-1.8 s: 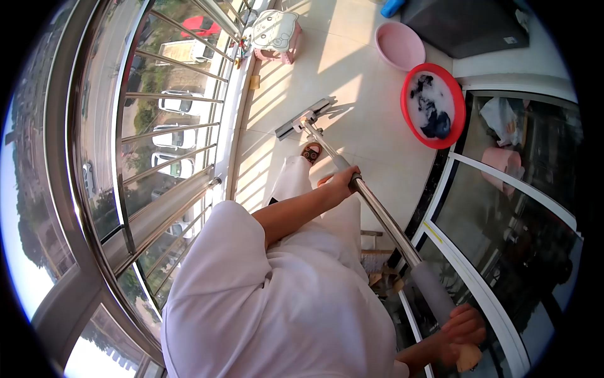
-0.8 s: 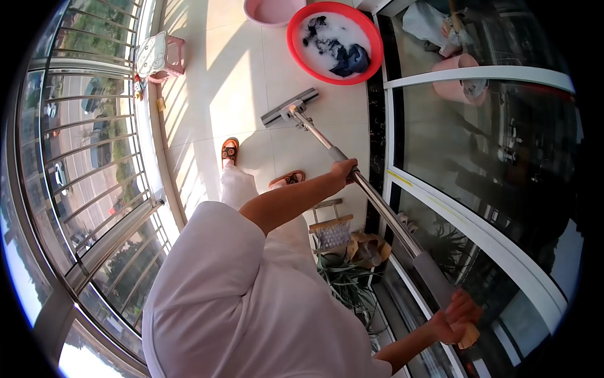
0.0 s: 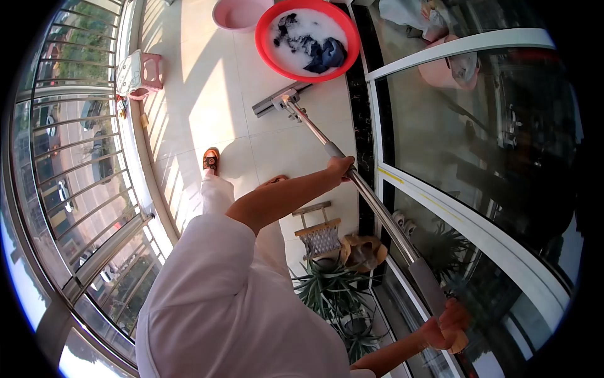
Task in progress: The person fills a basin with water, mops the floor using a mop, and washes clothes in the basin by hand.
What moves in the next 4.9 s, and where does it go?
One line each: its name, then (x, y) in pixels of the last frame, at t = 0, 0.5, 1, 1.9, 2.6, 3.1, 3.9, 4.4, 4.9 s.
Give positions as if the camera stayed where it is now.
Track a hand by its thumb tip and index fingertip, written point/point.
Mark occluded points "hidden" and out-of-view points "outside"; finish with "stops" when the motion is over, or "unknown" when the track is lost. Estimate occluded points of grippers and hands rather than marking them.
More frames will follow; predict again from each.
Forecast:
sponge mop with metal handle: (357, 180) (370, 206) (359, 263) (211, 260) (155, 164) (167, 228) (171, 225) (288, 240) (230, 261)
left hand: (353, 159)/(350, 164) (372, 188)/(367, 192) (366, 249)/(361, 251) (217, 243)/(217, 245) (145, 148)/(147, 151) (175, 209)/(179, 211) (159, 212)/(160, 213) (283, 217)/(284, 218) (214, 254)/(217, 255)
right hand: (453, 330)/(448, 329) (420, 351)/(416, 349) outside outside (93, 289)/(99, 283) (85, 369)/(88, 362) (116, 336)/(116, 325) outside outside

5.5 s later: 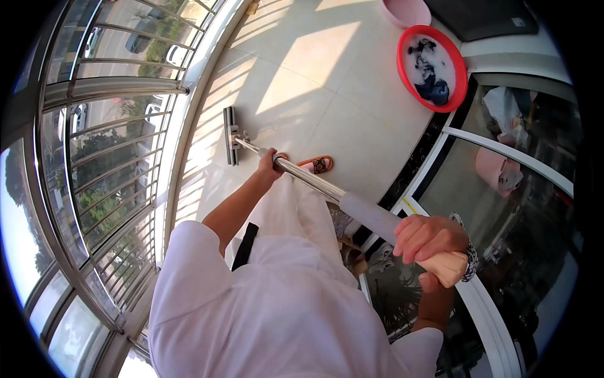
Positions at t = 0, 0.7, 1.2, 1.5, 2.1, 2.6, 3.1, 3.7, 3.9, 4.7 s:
sponge mop with metal handle: (289, 167) (461, 203) (436, 121) (439, 131) (505, 174) (507, 178) (455, 187) stops
wooden folding stool with woven seat: (342, 223) (342, 223) (342, 223) (342, 223) (342, 223) (342, 223) (341, 215) (341, 204) (337, 205) (331, 203)
left hand: (275, 149)/(278, 154) (445, 183)/(442, 187) (411, 102)/(410, 107) (419, 124)/(415, 129) (483, 173)/(487, 181) (438, 105)/(433, 107) (281, 77)/(279, 80) (254, 62)/(250, 62) (238, 82)/(235, 81) (220, 125)/(217, 125)

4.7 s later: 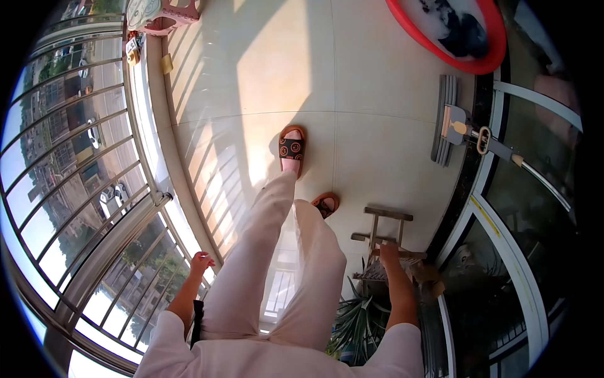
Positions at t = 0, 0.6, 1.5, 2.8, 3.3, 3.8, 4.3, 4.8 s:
wooden folding stool with woven seat: (385, 251) (330, 76) outside stops
white and pink plastic stool: (160, 13) (160, 13) (160, 13) (160, 13) outside hidden hidden hidden
left hand: (209, 256)/(207, 254) (196, 267)/(196, 265) (123, 185)/(127, 184) (130, 20)/(124, 31) outside outside (82, 4)/outside unknown
right hand: (381, 254)/(384, 250) (289, 58)/(286, 51) (387, 222)/(396, 187) unknown

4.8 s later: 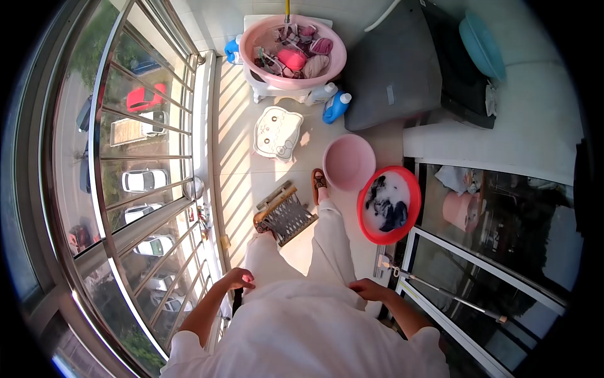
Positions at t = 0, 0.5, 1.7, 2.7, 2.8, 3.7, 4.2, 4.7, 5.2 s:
wooden folding stool with woven seat: (285, 216) (285, 216) (285, 216) (285, 216) (285, 216) (285, 216) (285, 216) (285, 216) (308, 209)
large pink basin: (293, 52) (293, 52) (293, 52) (290, 54) (290, 55) (290, 53) (291, 65) (290, 75) (288, 77)
left hand: (254, 288)/(251, 280) (298, 253)/(304, 250) (245, 50)/(238, 40) (245, 49)/(240, 52) (245, 50)/(240, 53) (248, 46)/(244, 49) (249, 54)/(245, 58) (251, 61)/(245, 63) (286, 139)/(281, 137)
right hand: (351, 296)/(346, 292) (403, 223)/(390, 223) outside (330, 34)/(336, 37) (329, 34)/(335, 37) (329, 34)/(334, 36) (331, 41)/(337, 43) (331, 57)/(336, 61) (326, 55)/(329, 57)

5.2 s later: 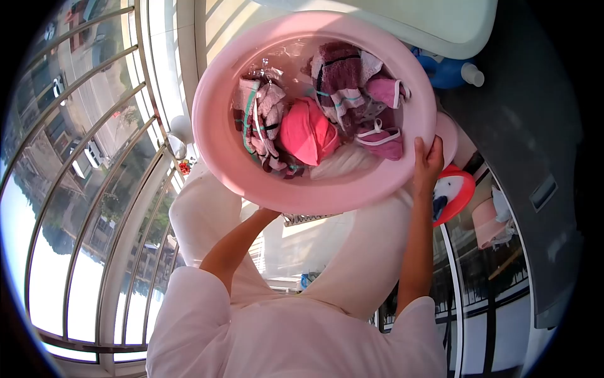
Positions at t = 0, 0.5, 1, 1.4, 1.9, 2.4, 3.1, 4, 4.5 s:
wooden folding stool with woven seat: (302, 219) (300, 205) (298, 188) (295, 174) (300, 162) stops
pink and maroon plaid towel: (340, 85) (340, 85) (340, 85) (340, 85) (340, 85) (318, 100) (305, 235) (322, 186) (342, 197)
bright pink cloth: (309, 131) (309, 131) (309, 131) (309, 131) (309, 131) (309, 131) (302, 178) (293, 215) (293, 215)
left hand: (287, 199)/(282, 186) (275, 178)/(270, 167) (272, 152)/(269, 140) (300, 179)/(304, 167) (290, 223)/(293, 212) (308, 153)/(300, 133) (295, 161)/(294, 147) (320, 203)/(317, 192) (284, 129)/(278, 101)
right hand: (420, 138)/(424, 135) (420, 120)/(428, 114) (421, 137)/(439, 123) (360, 199)/(364, 189) (326, 184)/(326, 169) (326, 103)/(341, 88) (308, 339)/(306, 335) (357, 200)/(351, 178) (360, 214)/(366, 192)

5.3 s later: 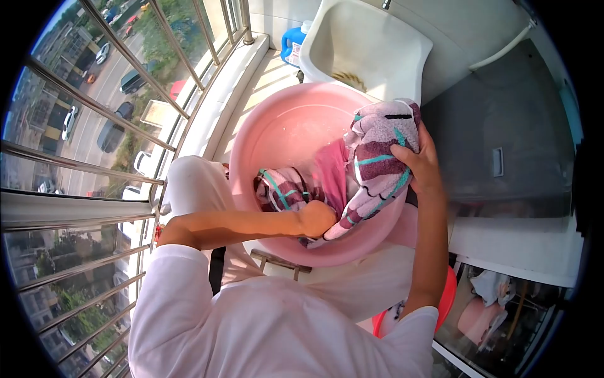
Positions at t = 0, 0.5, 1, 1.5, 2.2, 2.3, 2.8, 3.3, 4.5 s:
pink and maroon plaid towel: (379, 161) (333, 178) (321, 171) (326, 177) (334, 166) (333, 166) (329, 151) (363, 155) (325, 173)
purple cloth with white trim: (332, 189) hidden hidden hidden hidden hidden hidden (320, 179) (320, 179)
left hand: (322, 230)/(325, 226) (302, 213)/(305, 208) (320, 125)/(330, 132) (331, 139)/(331, 130) (317, 158)/(319, 142) (325, 142)/(326, 134) (326, 110)/(323, 101) (317, 110)/(321, 115) (306, 133)/(294, 130)
right hand: (395, 147)/(397, 110) (341, 165)/(349, 146) (326, 194)/(324, 170) (359, 134)/(350, 127) (367, 132)/(368, 123) (358, 135)/(355, 126) (322, 170)/(333, 140) (386, 153)/(386, 135) (336, 146)/(342, 130)

